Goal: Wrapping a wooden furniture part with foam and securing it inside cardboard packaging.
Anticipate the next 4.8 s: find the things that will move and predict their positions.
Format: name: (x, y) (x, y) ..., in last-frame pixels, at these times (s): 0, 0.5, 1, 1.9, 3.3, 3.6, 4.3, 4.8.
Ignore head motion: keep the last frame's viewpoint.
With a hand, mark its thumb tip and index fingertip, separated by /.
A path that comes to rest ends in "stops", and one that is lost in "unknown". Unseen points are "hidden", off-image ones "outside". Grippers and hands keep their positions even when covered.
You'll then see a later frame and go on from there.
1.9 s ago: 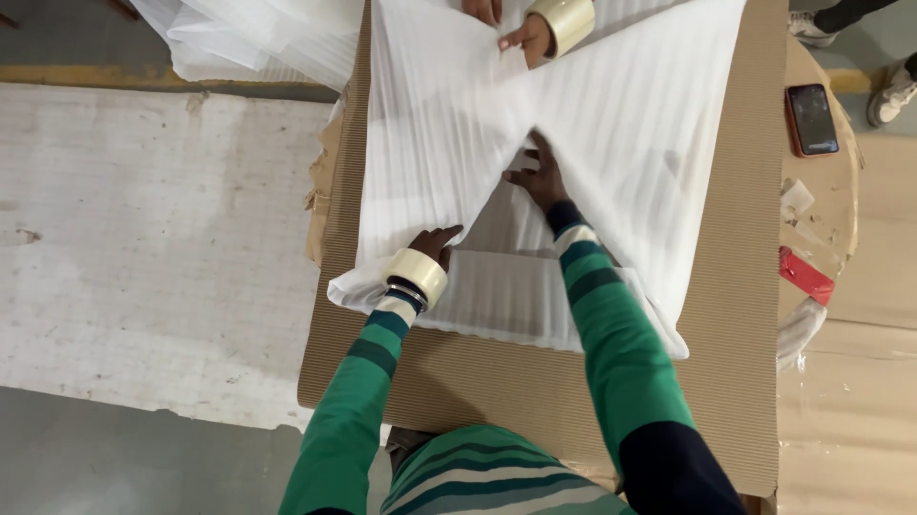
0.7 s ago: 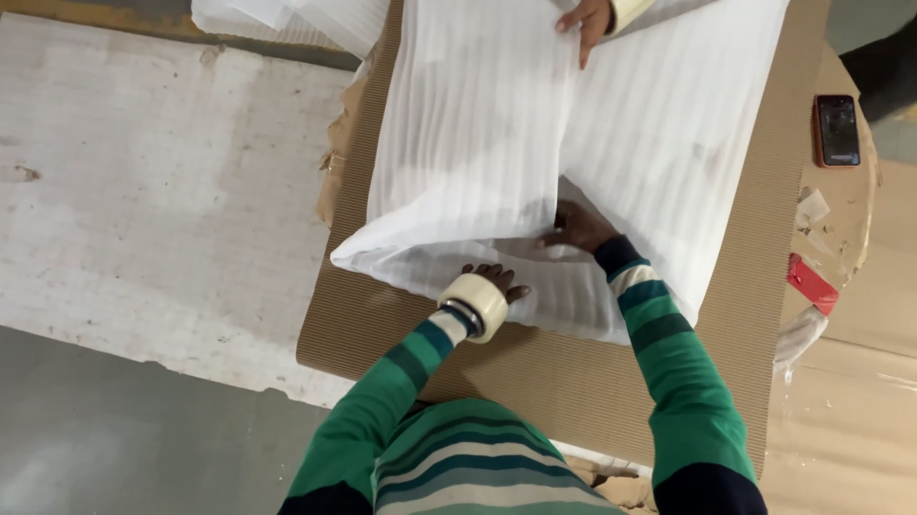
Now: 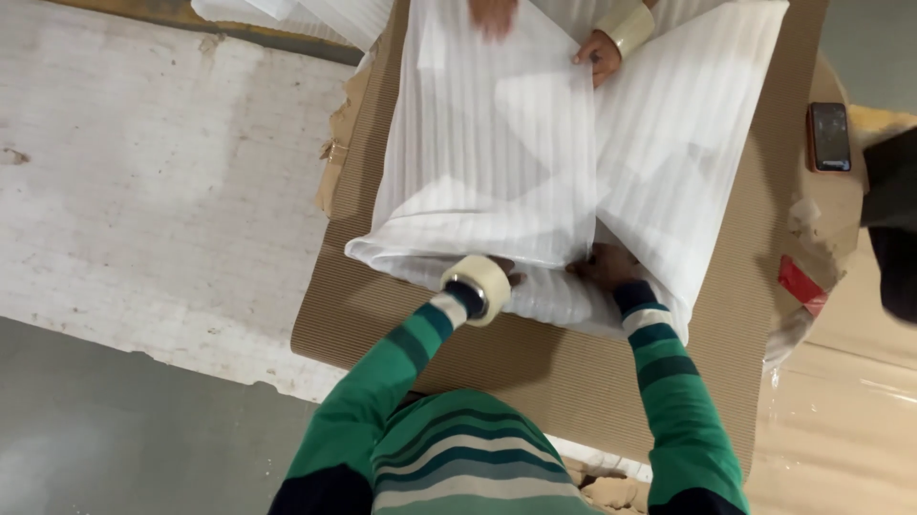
roll of clear packing tape: (477, 286) (490, 274) (488, 279) (476, 289) (493, 222) (500, 230) (524, 201) (471, 215)
white foam wrap around wooden part: (552, 157) (544, 156) (542, 141) (520, 139) (560, 156) (560, 156) (562, 158) (577, 163)
left hand: (517, 286)/(513, 276) (512, 274)/(512, 254) (519, 259)/(521, 248) (514, 257)/(517, 248) (519, 183)/(521, 180) (525, 223)/(528, 200) (528, 265)/(510, 240) (449, 227)/(447, 225)
right hand: (567, 270)/(585, 261) (551, 266)/(561, 260) (614, 215)/(618, 210) (589, 198)/(587, 189) (493, 264)/(499, 210) (504, 258)/(507, 223) (528, 223)/(534, 194) (482, 234)/(483, 205)

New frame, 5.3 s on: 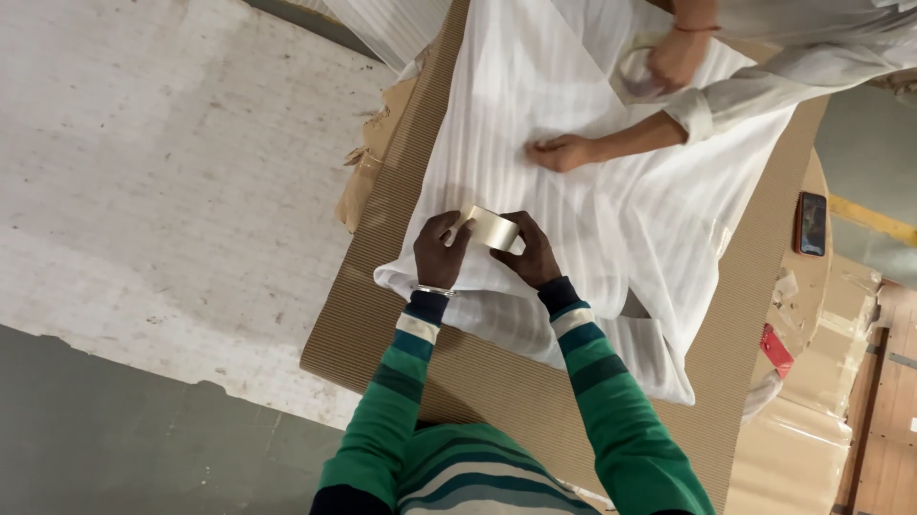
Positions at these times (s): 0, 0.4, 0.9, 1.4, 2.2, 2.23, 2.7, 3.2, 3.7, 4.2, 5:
roll of clear packing tape: (491, 229) (486, 232) (489, 233) (488, 236) (477, 243) (476, 243) (476, 256) (573, 263) (563, 254) (739, 310) (687, 289)
left hand: (464, 225)/(460, 213) (451, 222)/(450, 224) (463, 221)/(456, 214) (453, 215)/(451, 223) (440, 217)/(440, 221) (439, 217)/(439, 221) (439, 223)/(440, 225) (434, 224)/(428, 220) (472, 233)/(424, 200) (487, 234)/(478, 206) (636, 289)/(615, 292)
right hand: (491, 251)/(499, 219) (489, 255)/(500, 222) (492, 255)/(500, 218) (494, 259)/(497, 220) (476, 271)/(483, 231) (474, 272)/(482, 232) (477, 282)/(486, 242) (555, 273)/(561, 255) (557, 268)/(560, 249) (728, 311)/(736, 281) (670, 286)/(683, 271)

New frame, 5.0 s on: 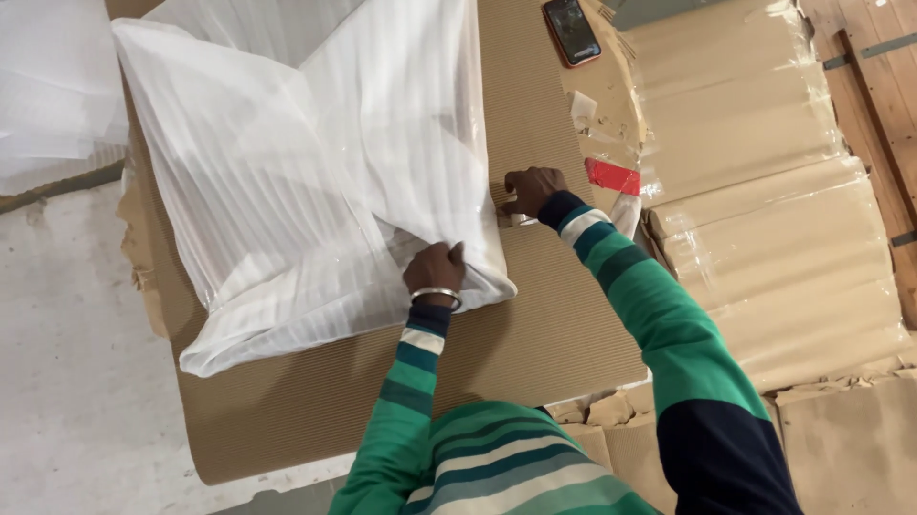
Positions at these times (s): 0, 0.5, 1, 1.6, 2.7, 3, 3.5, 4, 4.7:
roll of clear packing tape: (521, 206) (535, 209) (543, 209) (566, 221) (428, 295) (426, 322) (367, 370) (257, 362) (241, 365)
white foam wrap around wooden part: (322, 172) (322, 172) (322, 172) (322, 172) (322, 172) (322, 172) (322, 172) (334, 139) (334, 156)
left hand: (464, 242)/(453, 256) (506, 210)/(505, 199) (499, 205)/(499, 206) (492, 200)/(491, 178) (428, 284)/(437, 252) (435, 317)/(428, 281) (388, 297)/(355, 263) (230, 301)/(203, 311) (219, 304)/(201, 334)
right hand: (502, 215)/(510, 191) (508, 214)/(517, 204) (510, 215)/(511, 213) (538, 224)/(538, 223) (458, 292)/(451, 286) (467, 310)/(454, 283) (415, 363)/(406, 322) (523, 250)/(551, 207) (580, 218)/(601, 203)

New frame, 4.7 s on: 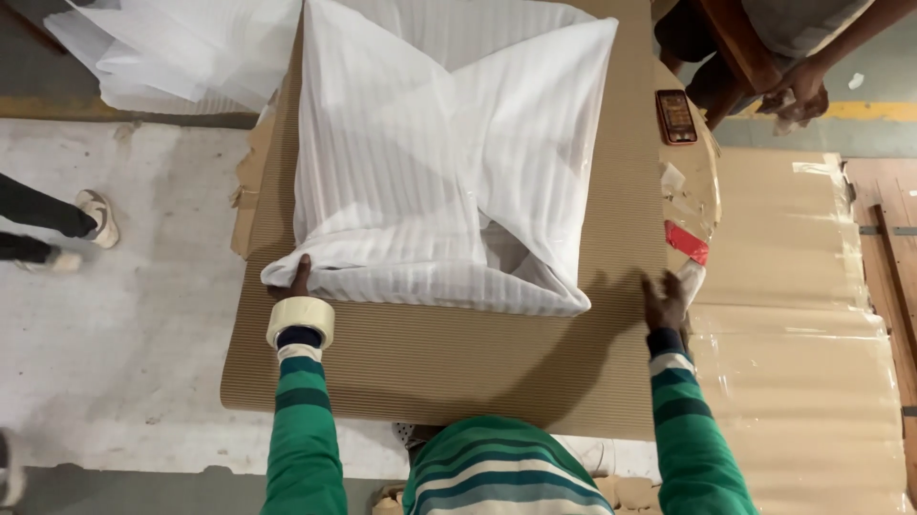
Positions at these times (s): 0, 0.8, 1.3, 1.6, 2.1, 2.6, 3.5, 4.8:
roll of clear packing tape: (301, 320) (293, 330) (299, 330) (298, 328) (302, 330) (318, 319) (379, 359) (366, 482)
white foam wrap around wooden part: (444, 160) (440, 163) (443, 162) (443, 160) (440, 158) (455, 155) (427, 46) (427, 46)
brown corrugated cardboard sheet: (444, 351) (444, 351) (444, 351) (444, 351) (444, 351) (444, 351) (485, 317) (459, 316)
left hand: (305, 258)/(273, 282) (299, 278)/(271, 279) (304, 271)/(267, 285) (303, 272)/(268, 280) (323, 266)/(276, 261) (296, 286)/(243, 270) (430, 332)/(398, 302) (341, 420)/(309, 416)
right hand: (640, 279)/(663, 271) (550, 268)/(559, 256) (554, 271)/(560, 257) (553, 271)/(562, 258) (557, 265)/(562, 252) (627, 309)/(652, 302) (679, 350)/(690, 356) (810, 467)/(782, 408)

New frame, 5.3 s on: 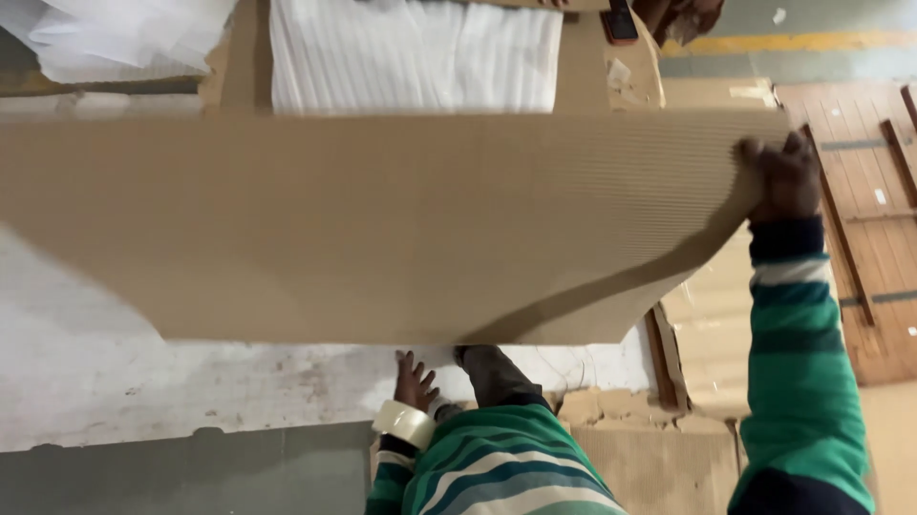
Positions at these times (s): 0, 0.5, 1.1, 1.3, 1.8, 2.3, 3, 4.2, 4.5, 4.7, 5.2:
roll of clear packing tape: (404, 423) (416, 382) (378, 321) (375, 326) (378, 316) (369, 320) (394, 315) (391, 315) (392, 320) stops
brown corrugated cardboard sheet: (408, 222) (400, 175) (393, 171) (389, 175) (394, 165) (400, 119) (381, 157) (375, 110) (393, 111) (393, 112) (380, 115)
left hand: (393, 357)/(407, 353) (427, 316)/(391, 303) (389, 249)/(349, 252) (384, 245)/(351, 253) (382, 260)/(362, 268) (374, 247)/(334, 241) (432, 262)/(397, 236) (433, 272)/(395, 239) (433, 278)/(399, 246) (433, 278)/(401, 250) (433, 278)/(404, 253)
right hand: (757, 148)/(753, 131) (645, 65)/(638, 70) (606, 111)/(602, 113) (604, 104)/(607, 103) (615, 192)/(609, 184) (638, 132)/(632, 111) (594, 124)/(618, 101) (465, 297)/(459, 261) stops

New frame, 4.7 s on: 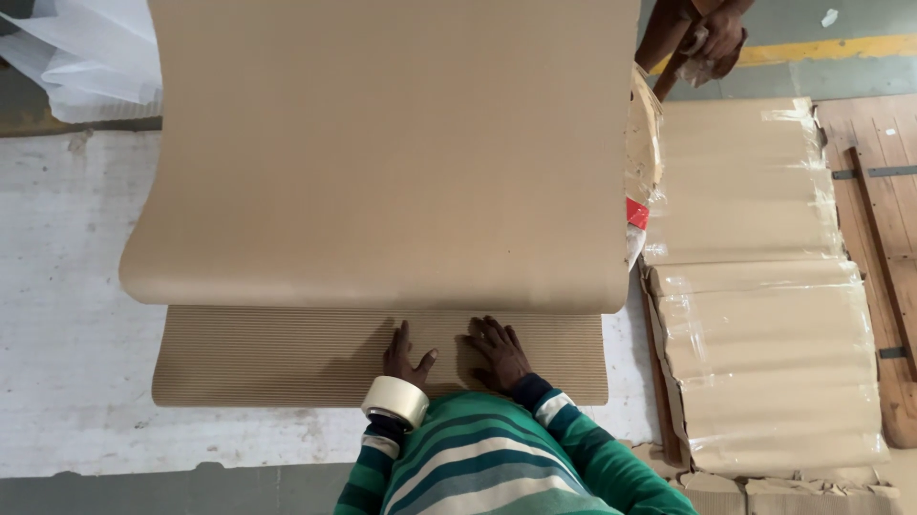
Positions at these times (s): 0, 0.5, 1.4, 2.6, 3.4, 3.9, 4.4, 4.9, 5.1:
roll of clear packing tape: (396, 401) (395, 401) (396, 401) (395, 399) (404, 392) (399, 342) (392, 308) (392, 260) (386, 239)
left hand: (436, 351)/(403, 320) (436, 351)/(406, 323) (436, 353)/(409, 324) (437, 352)/(411, 323) (442, 336)/(419, 304) (445, 308)/(425, 257) (456, 303)/(427, 235) (448, 247)/(427, 208) (438, 240)/(422, 192)

